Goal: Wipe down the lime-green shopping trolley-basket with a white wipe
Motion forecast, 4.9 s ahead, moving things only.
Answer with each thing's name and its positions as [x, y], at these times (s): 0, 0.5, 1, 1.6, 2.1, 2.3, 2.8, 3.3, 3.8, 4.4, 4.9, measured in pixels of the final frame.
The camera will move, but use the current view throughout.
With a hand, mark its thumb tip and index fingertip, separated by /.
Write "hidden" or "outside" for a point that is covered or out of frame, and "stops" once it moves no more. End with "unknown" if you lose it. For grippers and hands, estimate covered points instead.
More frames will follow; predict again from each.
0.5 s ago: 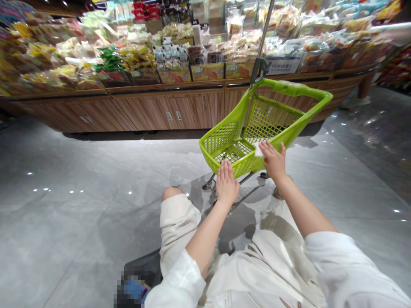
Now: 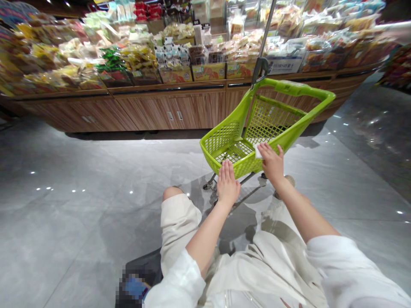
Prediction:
white wipe: [259, 151] [248, 157] [239, 163] [237, 165] [243, 162] [254, 154] [245, 159] [241, 162] [234, 166] [251, 156] [255, 154]
right hand: [263, 160]/[255, 145] [255, 166]/[246, 151] [250, 169]/[238, 157] [249, 169]/[235, 161] [255, 166]/[240, 157] [259, 163]/[249, 149] [253, 165]/[243, 153] [250, 168]/[238, 157] [246, 170]/[234, 160] [260, 162]/[247, 152] [262, 160]/[250, 149]

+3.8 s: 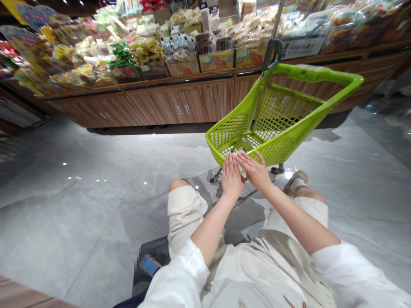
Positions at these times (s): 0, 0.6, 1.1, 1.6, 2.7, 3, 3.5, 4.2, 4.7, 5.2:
white wipe: [240, 160] [258, 149] [263, 147] [267, 145] [259, 148] [259, 149] [266, 145] [243, 161] [241, 164] [241, 159]
right hand: [253, 164]/[239, 154] [268, 155]/[254, 145] [270, 154]/[258, 142] [273, 152]/[261, 140] [266, 156]/[256, 143] [270, 154]/[255, 144] [274, 152]/[260, 141] [253, 165]/[242, 153] [250, 168]/[237, 156] [253, 165]/[238, 156]

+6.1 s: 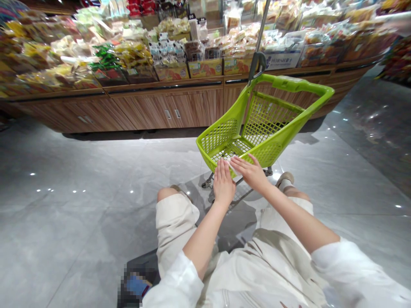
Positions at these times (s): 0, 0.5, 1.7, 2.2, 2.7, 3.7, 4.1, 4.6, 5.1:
white wipe: [233, 165] [237, 163] [244, 155] [238, 161] [232, 167] [232, 166] [238, 159] [283, 140] [299, 134]
lime-green shopping trolley: [255, 125] [255, 125] [255, 125] [255, 125] [255, 125] [255, 125] [252, 133] [249, 143] [246, 141]
left hand: [230, 180]/[225, 161] [230, 180]/[225, 161] [232, 180]/[226, 161] [232, 181]/[226, 160] [233, 181]/[226, 161] [229, 179]/[225, 161] [211, 181]/[208, 165] [222, 177]/[220, 156] [239, 176]/[240, 154]
right hand: [244, 169]/[230, 162] [248, 166]/[234, 158] [252, 163]/[242, 150] [246, 165]/[236, 155] [241, 171]/[229, 160] [240, 168]/[228, 160] [248, 162]/[235, 154] [290, 147]/[280, 134] [303, 143]/[294, 128]

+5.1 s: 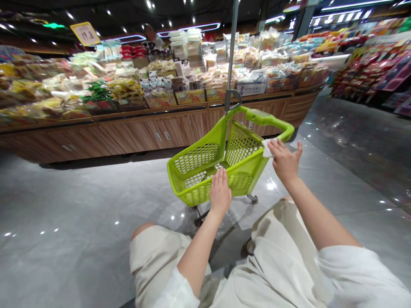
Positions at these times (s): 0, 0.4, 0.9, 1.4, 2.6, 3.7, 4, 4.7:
white wipe: [268, 148] [238, 166] [231, 169] [229, 169] [250, 158] [258, 152] [231, 167] [250, 158]
left hand: [226, 189]/[224, 169] [225, 190]/[223, 170] [227, 189]/[225, 169] [227, 188]/[224, 170] [227, 189]/[224, 169] [235, 184]/[226, 169] [233, 184]/[228, 169] [231, 186]/[227, 169]
right hand: [272, 155]/[263, 143] [248, 169]/[234, 162] [241, 173]/[227, 167] [239, 175]/[225, 168] [260, 162]/[247, 154] [265, 158]/[255, 147] [240, 175]/[227, 166] [260, 161]/[246, 154]

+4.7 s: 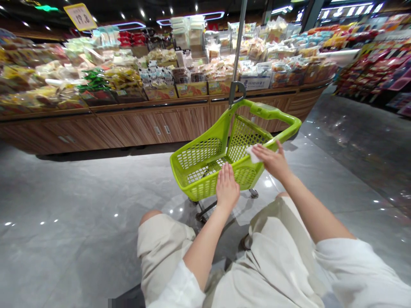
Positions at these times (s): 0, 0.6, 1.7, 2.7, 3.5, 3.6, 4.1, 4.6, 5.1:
white wipe: [254, 154] [272, 143] [262, 146] [265, 146] [234, 166] [252, 156] [239, 163] [232, 163] [234, 163]
right hand: [264, 158]/[250, 150] [277, 149]/[268, 138] [267, 154]/[259, 143] [272, 153]/[262, 142] [246, 172]/[232, 164] [262, 162]/[248, 154] [252, 167]/[237, 160] [242, 173]/[229, 164] [244, 170]/[233, 160]

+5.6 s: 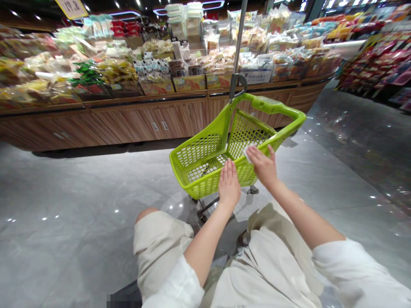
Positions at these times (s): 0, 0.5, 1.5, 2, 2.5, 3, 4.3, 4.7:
white wipe: [249, 154] [254, 150] [270, 141] [265, 143] [276, 138] [267, 144] [252, 154] [277, 141]
right hand: [255, 159]/[244, 150] [260, 156]/[250, 146] [275, 151]/[267, 138] [273, 151]/[263, 140] [282, 145]/[272, 133] [274, 149]/[264, 140] [258, 159]/[247, 149] [285, 145]/[273, 137]

